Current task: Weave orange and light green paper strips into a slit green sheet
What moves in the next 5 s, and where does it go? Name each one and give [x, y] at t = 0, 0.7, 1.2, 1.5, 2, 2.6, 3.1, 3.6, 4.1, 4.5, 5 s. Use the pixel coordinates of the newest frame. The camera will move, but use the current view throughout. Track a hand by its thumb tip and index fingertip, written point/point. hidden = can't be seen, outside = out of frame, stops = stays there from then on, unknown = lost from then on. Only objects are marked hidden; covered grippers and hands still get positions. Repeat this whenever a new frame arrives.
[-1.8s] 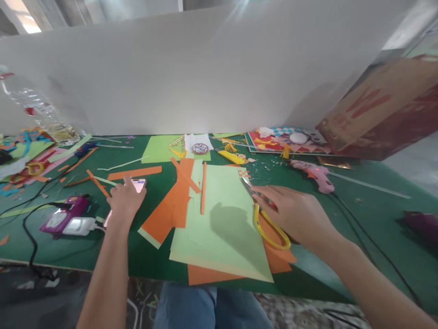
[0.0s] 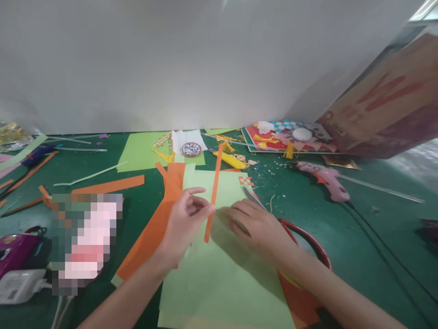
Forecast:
narrow folded orange paper strip: [214, 193] [236, 234] [231, 258] [224, 250] stops
long orange paper strip: [166, 177] [166, 177] [166, 177] [166, 177] [177, 198] [180, 208] [225, 232] [246, 218] [257, 222] [253, 228] [275, 219]
left hand: [214, 206]/[208, 194] [231, 255]/[236, 212] [218, 209]/[217, 225] [171, 194]/[184, 186] [179, 202]/[192, 197] [179, 212]/[190, 219] [215, 219]/[215, 223] [214, 211]/[216, 211] [214, 212]/[215, 215] [213, 215]/[213, 221] [210, 203]/[209, 203]
right hand: [229, 216]/[222, 217] [239, 211]/[248, 221] [244, 203]/[253, 213] [232, 202]/[236, 208] [238, 200]/[234, 179] [239, 202]/[231, 185] [220, 231]/[216, 217] [260, 195]/[262, 210] [250, 207]/[237, 190] [247, 204]/[244, 205] [266, 204]/[263, 202]

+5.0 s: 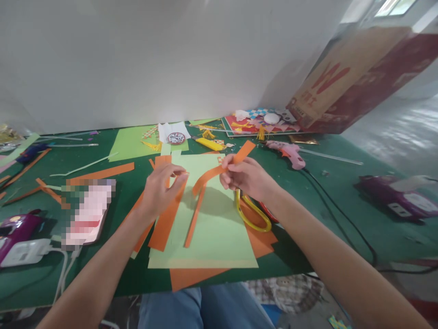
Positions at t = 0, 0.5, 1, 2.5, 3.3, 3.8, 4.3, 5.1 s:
long orange paper strip: [221, 168] [204, 187] [202, 193] [200, 191] [201, 188] [202, 188] [203, 189] [206, 187]
left hand: [185, 174]/[186, 176] [204, 195]/[205, 210] [207, 201]/[205, 214] [208, 195]/[204, 210] [205, 189]/[201, 206] [207, 192]/[202, 208] [206, 191]/[199, 210] [207, 193]/[199, 213]
right hand: [226, 168]/[225, 168] [218, 183]/[211, 174] [203, 194]/[207, 197] [200, 185]/[200, 187] [201, 182]/[204, 190] [200, 182]/[205, 192] [200, 183]/[209, 192] [204, 182]/[216, 192]

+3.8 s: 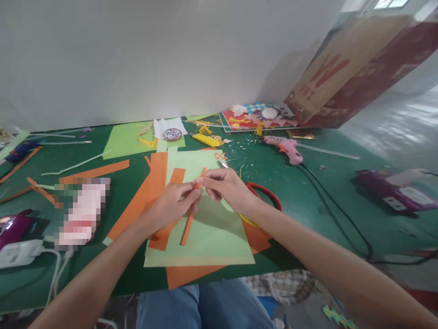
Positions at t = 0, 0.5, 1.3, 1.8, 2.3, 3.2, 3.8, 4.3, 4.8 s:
long orange paper strip: [196, 186] [197, 186] [200, 185] [199, 187] [201, 184] [204, 179] [206, 177] stops
right hand: [195, 179]/[200, 190] [194, 181]/[204, 190] [198, 179]/[211, 189] [197, 184]/[208, 190] [200, 175]/[213, 183] [205, 173]/[217, 180] [196, 183]/[208, 190] stops

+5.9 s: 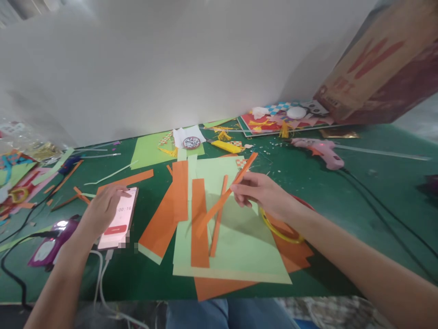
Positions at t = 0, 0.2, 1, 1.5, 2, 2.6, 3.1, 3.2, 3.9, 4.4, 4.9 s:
left hand: [117, 191]/[127, 195] [98, 191]/[110, 196] [95, 212]/[110, 212] [102, 214]/[115, 211] [119, 197]/[125, 199] [121, 194]/[127, 193] [92, 209]/[105, 212] [96, 209]/[108, 212] [90, 233]/[107, 232] [94, 243]/[111, 229] [200, 205]/[202, 198]
right hand: [228, 186]/[238, 192] [228, 187]/[236, 191] [229, 188]/[239, 193] [229, 189]/[237, 193] [230, 187]/[239, 191] [231, 187]/[238, 191] [230, 188]/[238, 192] [230, 189]/[238, 192] [231, 189]/[239, 192] [230, 189]/[239, 192] [228, 195]/[239, 199]

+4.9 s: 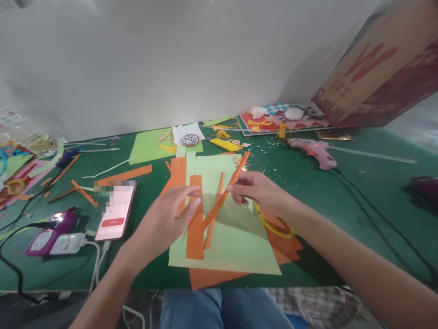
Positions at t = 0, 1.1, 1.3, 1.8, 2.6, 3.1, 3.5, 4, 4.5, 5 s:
long orange paper strip: [224, 196] [226, 186] [228, 184] [228, 183] [231, 180] [234, 179] [234, 177] [236, 173] [235, 172] [240, 167]
left hand: [196, 198]/[199, 192] [225, 194]/[229, 207] [225, 196]/[228, 208] [224, 196]/[228, 208] [223, 195]/[228, 206] [224, 195]/[227, 208] [223, 193]/[228, 207] [225, 196]/[224, 209] stops

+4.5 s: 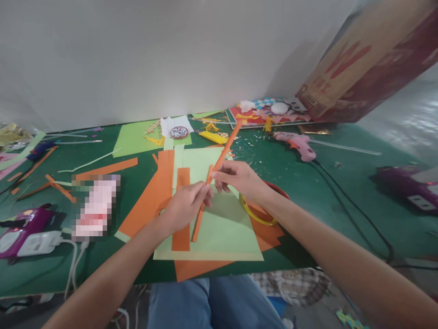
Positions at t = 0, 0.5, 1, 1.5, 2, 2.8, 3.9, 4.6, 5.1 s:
long orange paper strip: [219, 164] [224, 158] [219, 156] [228, 151] [230, 148] [233, 143] [238, 140] [244, 137] [232, 137]

